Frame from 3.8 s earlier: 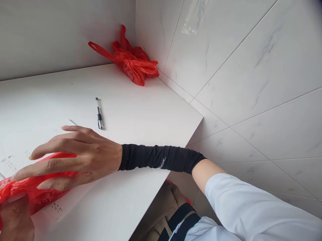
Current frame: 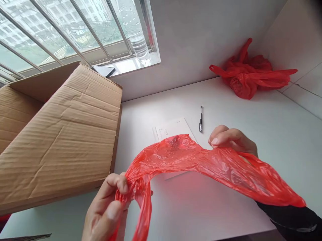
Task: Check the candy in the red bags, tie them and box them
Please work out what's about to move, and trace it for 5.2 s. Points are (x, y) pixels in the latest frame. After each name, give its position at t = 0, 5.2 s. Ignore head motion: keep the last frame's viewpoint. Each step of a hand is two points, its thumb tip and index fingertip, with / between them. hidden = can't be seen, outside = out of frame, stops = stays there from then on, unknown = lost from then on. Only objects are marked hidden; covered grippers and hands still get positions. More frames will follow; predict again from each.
red plastic candy bag: (186, 161) (191, 217)
left hand: (115, 197)/(126, 194) (195, 171)/(212, 188)

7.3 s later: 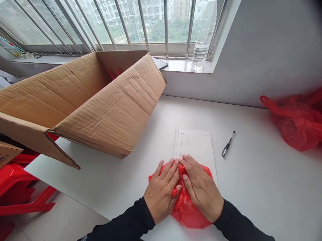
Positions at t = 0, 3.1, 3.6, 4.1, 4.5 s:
red plastic candy bag: (184, 195) hidden hidden (85, 87) (85, 87)
large open cardboard box: (86, 107) (86, 107) (86, 107) (44, 99) (40, 106)
right hand: (186, 177)/(179, 161) (203, 150)/(200, 147) (209, 149)/(204, 148) (200, 157)/(195, 156) (196, 155)/(191, 156)

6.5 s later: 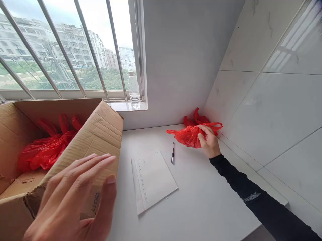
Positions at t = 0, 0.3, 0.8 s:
red plastic candy bag: (191, 136) (174, 178) (160, 211)
left hand: (126, 182)/(128, 164) (162, 182)/(161, 171) (149, 201)/(150, 211)
right hand: (198, 132)/(198, 126) (185, 177)/(179, 162) (164, 196)/(163, 199)

